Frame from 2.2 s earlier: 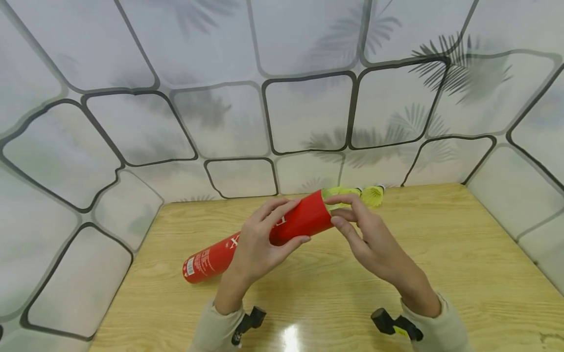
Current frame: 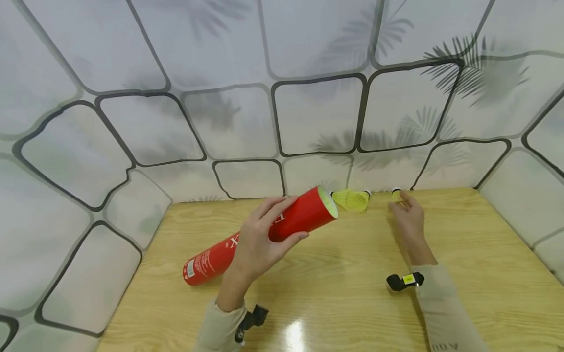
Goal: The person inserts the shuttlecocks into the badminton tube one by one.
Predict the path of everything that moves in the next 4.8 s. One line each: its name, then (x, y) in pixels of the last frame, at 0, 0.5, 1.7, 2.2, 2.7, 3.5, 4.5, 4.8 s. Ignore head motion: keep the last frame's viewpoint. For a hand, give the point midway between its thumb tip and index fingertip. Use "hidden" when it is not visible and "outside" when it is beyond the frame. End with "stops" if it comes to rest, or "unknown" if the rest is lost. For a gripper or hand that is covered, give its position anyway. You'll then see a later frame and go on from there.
red badminton tube: (260, 238) (259, 236) (261, 237) (264, 236) (265, 237) (274, 252) (267, 242) (267, 240)
yellow shuttlecock: (397, 197) (408, 196) (394, 183) (370, 190) (353, 195) (359, 208) hidden hidden
left hand: (302, 217) (301, 217) (304, 217) (308, 219) (309, 221) (321, 231) (314, 225) (313, 222)
right hand: (396, 196) (407, 193) (400, 183) (379, 191) (360, 200) (351, 220) (340, 220) (348, 208)

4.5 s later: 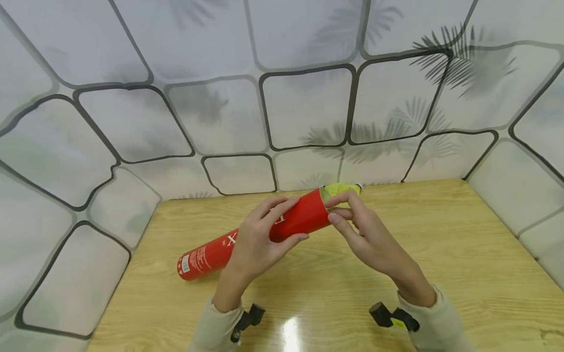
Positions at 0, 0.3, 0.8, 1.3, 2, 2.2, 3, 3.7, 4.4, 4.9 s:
red badminton tube: (256, 237) (255, 235) (244, 234) (240, 233) (242, 234) (244, 235) (249, 236) (254, 237) stops
yellow shuttlecock: (350, 190) (350, 190) (350, 190) (348, 194) (366, 196) (372, 194) (381, 184) (367, 189) (344, 194) (330, 197)
left hand: (303, 219) (301, 216) (288, 211) (285, 210) (288, 211) (290, 212) (293, 214) (299, 216) stops
right hand: (328, 213) (336, 202) (364, 179) (349, 188) (368, 190) (373, 191) (384, 181) (375, 188) (356, 198) (338, 206)

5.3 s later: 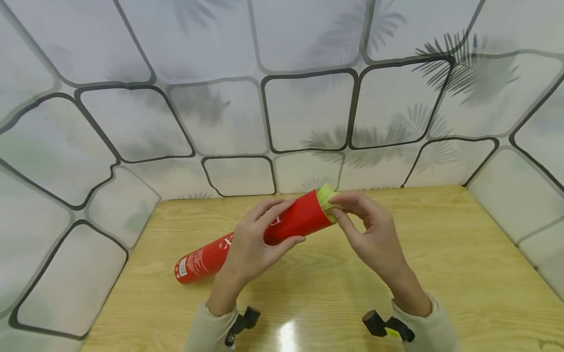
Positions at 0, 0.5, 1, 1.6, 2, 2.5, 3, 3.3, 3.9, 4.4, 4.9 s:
red badminton tube: (254, 238) (253, 238) (253, 237) (250, 236) (238, 234) (236, 232) (238, 233) (239, 234) (242, 236) (246, 236) (251, 237)
yellow shuttlecock: (331, 200) (331, 200) (331, 200) (331, 200) (331, 200) (327, 200) (330, 200) (338, 201) (353, 196) (366, 193) (360, 197)
left hand: (300, 221) (299, 221) (301, 221) (295, 219) (282, 212) (278, 211) (280, 211) (282, 212) (286, 215) (290, 217) (294, 219)
right hand: (331, 210) (328, 213) (328, 219) (348, 194) (346, 190) (326, 196) (331, 199) (340, 199) (359, 191) (374, 193) (373, 198)

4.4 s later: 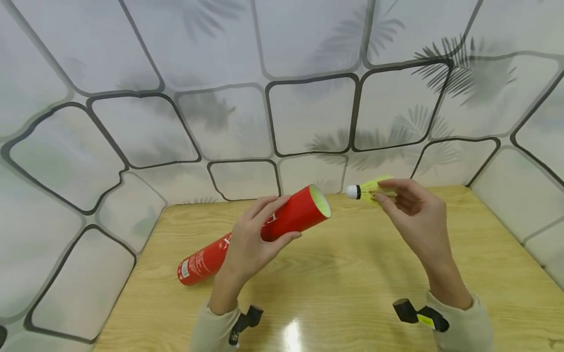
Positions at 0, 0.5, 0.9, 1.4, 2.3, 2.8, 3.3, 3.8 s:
red badminton tube: (253, 237) (258, 238) (261, 238) (263, 239) (263, 240) (264, 240) (264, 241) (272, 250)
yellow shuttlecock: (370, 190) (365, 193) (353, 196) (341, 204) (336, 203) hidden hidden hidden
left hand: (295, 217) (300, 219) (304, 222) (307, 223) (308, 224) (310, 225) (313, 225) (329, 234)
right hand: (377, 192) (377, 197) (365, 203) (349, 213) (336, 220) (336, 219) (338, 219) (362, 225)

